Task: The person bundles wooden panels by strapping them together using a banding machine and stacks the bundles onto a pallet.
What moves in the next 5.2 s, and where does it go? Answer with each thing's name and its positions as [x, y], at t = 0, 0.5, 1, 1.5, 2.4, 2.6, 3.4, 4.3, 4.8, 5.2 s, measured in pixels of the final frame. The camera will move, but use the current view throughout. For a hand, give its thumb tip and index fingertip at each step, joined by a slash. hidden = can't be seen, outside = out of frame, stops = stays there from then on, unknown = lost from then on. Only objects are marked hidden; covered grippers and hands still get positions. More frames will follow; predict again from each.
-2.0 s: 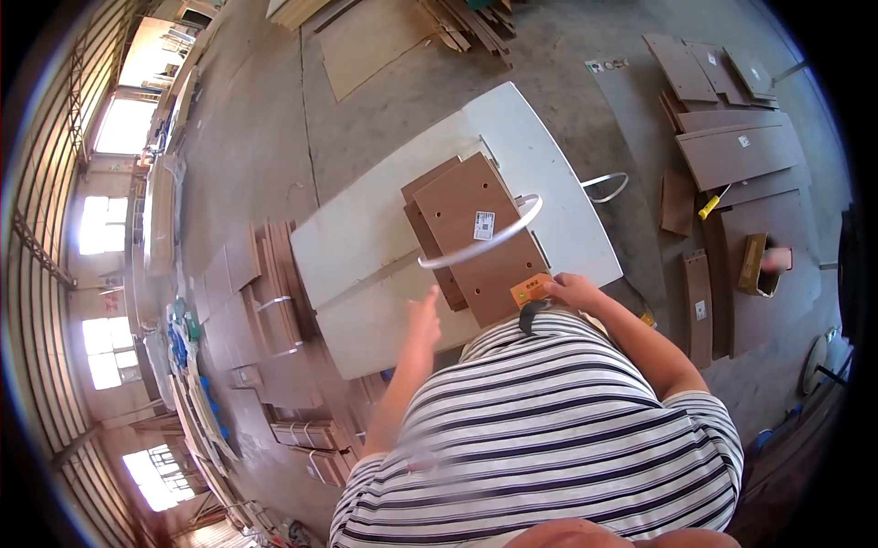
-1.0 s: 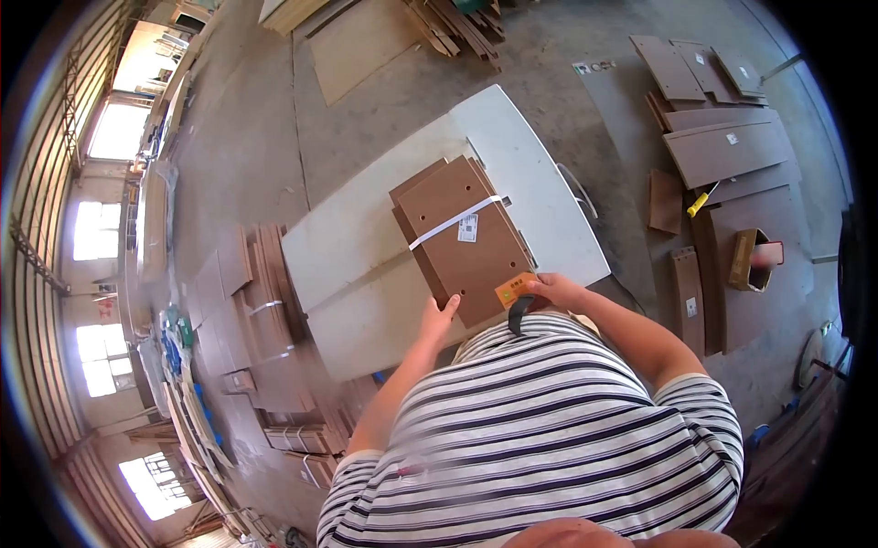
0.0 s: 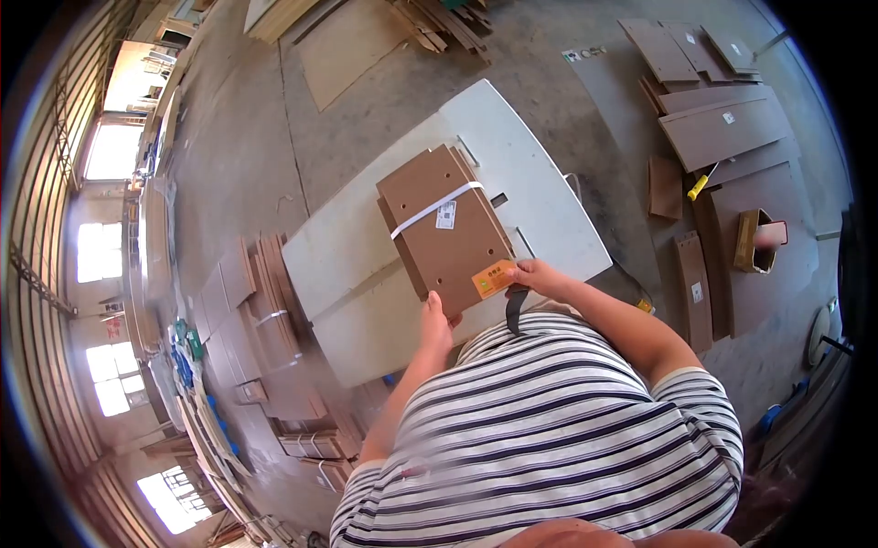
bundle of brown wooden panels with orange label: [447, 229] [443, 206] stops
white plastic strap: hidden [344, 304] [334, 287] [333, 183] [355, 222] [344, 234] [341, 246] [446, 229] stops
left hand: [431, 293]/[445, 291] [433, 262]/[447, 264] [338, 286]/[342, 285] [360, 270]/[370, 247] [153, 340]/[131, 326] [165, 335]/[149, 318] [193, 333]/[182, 317] [404, 270]/[382, 252] [446, 282]/[450, 278] [448, 275]/[460, 276]
right hand: [507, 271]/[506, 281] [517, 274]/[515, 280] [524, 295]/[521, 301] [413, 259]/[398, 247] [553, 155]/[547, 157] [528, 172]/[527, 174] [504, 188]/[506, 190] [516, 247]/[526, 229] [530, 261]/[537, 252] [559, 269]/[562, 267]

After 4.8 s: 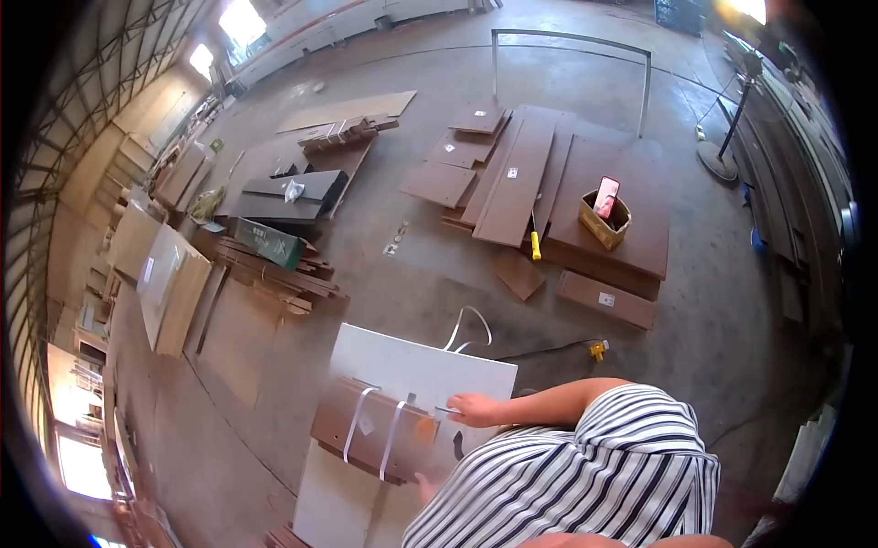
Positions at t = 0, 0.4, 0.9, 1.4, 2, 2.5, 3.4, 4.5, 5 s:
bundle of brown wooden panels with orange label: [375, 430] [375, 430] [380, 433] [376, 431] [373, 443] [381, 451] [413, 493] outside outside
white plastic strap: [391, 437] [391, 437] [391, 437] [391, 437] [391, 437] [399, 459] [424, 495] outside outside
left hand: [420, 474]/[422, 470] [416, 468]/[426, 463] [423, 460]/[427, 453] [421, 458]/[423, 450] [413, 472]/[419, 467] [420, 477]/[424, 473] [443, 532]/[437, 529] outside outside
right hand: [451, 415]/[453, 406] [475, 402]/[478, 398] [497, 390]/[498, 388] [500, 384]/[500, 382] [498, 381]/[500, 378] [498, 377]/[502, 379] [420, 466]/[428, 473] outside outside

